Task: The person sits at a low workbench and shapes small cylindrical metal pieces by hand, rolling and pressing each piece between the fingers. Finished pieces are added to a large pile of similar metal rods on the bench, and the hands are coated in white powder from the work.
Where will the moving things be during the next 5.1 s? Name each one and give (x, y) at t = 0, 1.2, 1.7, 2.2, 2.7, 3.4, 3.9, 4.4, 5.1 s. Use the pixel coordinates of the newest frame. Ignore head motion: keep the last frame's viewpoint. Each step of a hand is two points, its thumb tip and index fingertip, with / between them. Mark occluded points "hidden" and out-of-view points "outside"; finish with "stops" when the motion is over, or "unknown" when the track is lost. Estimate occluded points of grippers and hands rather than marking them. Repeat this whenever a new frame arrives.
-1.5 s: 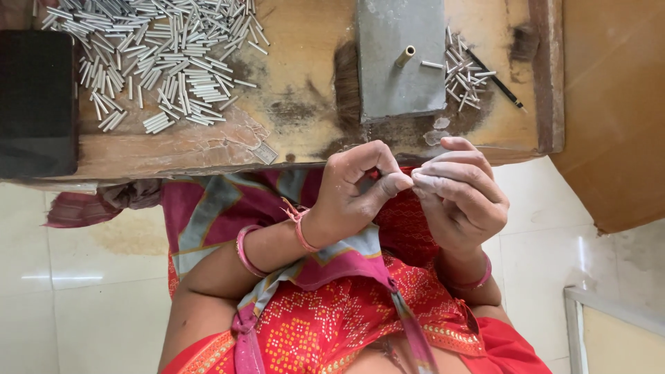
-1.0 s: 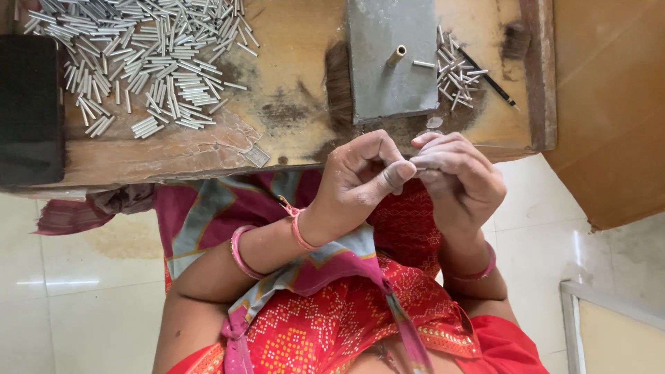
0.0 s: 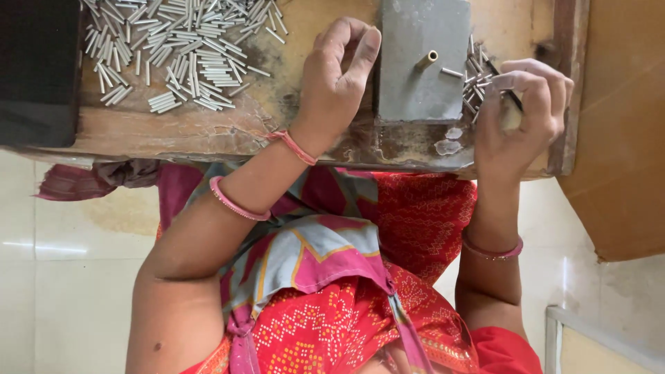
small silver metal tube: hidden hidden hidden hidden (356, 104) (386, 134) (406, 155) (406, 161) (412, 163)
left hand: (382, 44)/(372, 45) (355, 81)/(357, 72) (389, 123)/(390, 120) (344, 115)/(343, 111) (343, 110)/(350, 98) (395, 162)/(405, 145) (400, 158)/(396, 149) (400, 168)/(394, 160) (407, 167)/(399, 162)
right hand: (498, 83)/(501, 83) (389, 69)/(389, 63) (405, 136)/(402, 129) (387, 141)/(387, 135) (395, 134)/(396, 128) (418, 153)/(415, 142) (425, 166)/(429, 160) (419, 167)/(422, 163) (419, 165)/(426, 156)

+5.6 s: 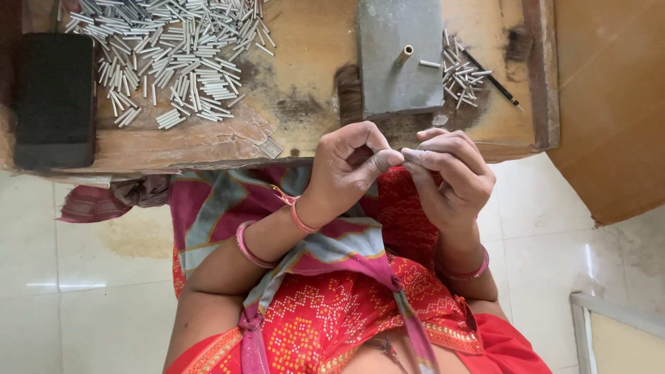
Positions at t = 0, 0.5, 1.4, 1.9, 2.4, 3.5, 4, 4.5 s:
small silver metal tube: (402, 159) (404, 162) (407, 174) hidden hidden hidden hidden hidden
left hand: (398, 157)/(385, 162) (398, 161)/(385, 163) (405, 181)/(389, 176) (411, 189)/(389, 181) (401, 152)/(388, 162) (363, 46)/(356, 50) (348, 64)/(344, 64) (341, 102)/(338, 90)
right hand: (404, 157)/(412, 153) (406, 160)/(414, 158) (405, 181)/(414, 180) (416, 184)/(420, 178) (401, 158)/(402, 145) (462, 61)/(467, 65) (352, 100)/(348, 89) (352, 98)/(356, 89)

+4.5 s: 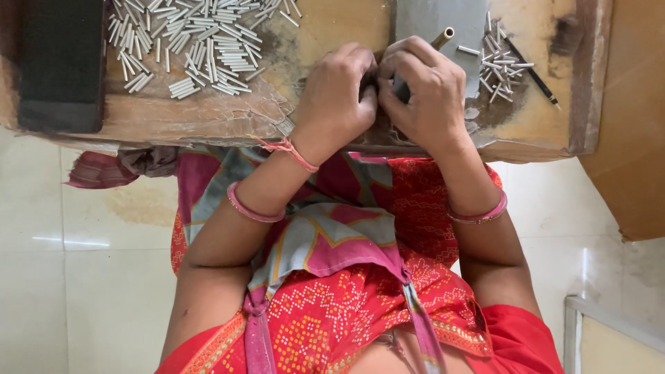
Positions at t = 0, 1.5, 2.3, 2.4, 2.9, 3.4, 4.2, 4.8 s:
small silver metal tube: hidden hidden hidden hidden (435, 160) (437, 175) (433, 182) (435, 185)
left hand: (367, 88)/(366, 74) (288, 39)/(295, 26) (424, 148)/(438, 137) (422, 159)/(442, 137) (422, 186)/(442, 173) (432, 178)/(425, 174) (427, 188)/(421, 184) (424, 190)/(418, 181)
right hand: (381, 84)/(387, 75) (414, 130)/(418, 127) (440, 139)/(434, 138) (441, 146)/(439, 147) (443, 177)/(443, 168) (454, 178)/(455, 175) (441, 183)/(443, 180) (454, 190)/(454, 185)

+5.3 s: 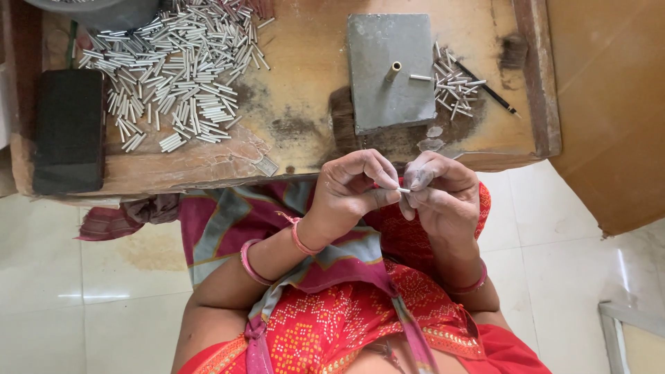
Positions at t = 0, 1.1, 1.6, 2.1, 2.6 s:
small silver metal tube: (404, 190) hidden hidden (396, 179) (395, 182)
left hand: (395, 197)/(386, 189) (393, 189)/(404, 181) (392, 199)/(394, 177) (390, 183)/(381, 176) (392, 186)/(382, 182)
right hand: (424, 188)/(420, 185) (413, 185)/(408, 179) (408, 195)/(398, 178) (414, 185)/(413, 180) (412, 186)/(411, 179)

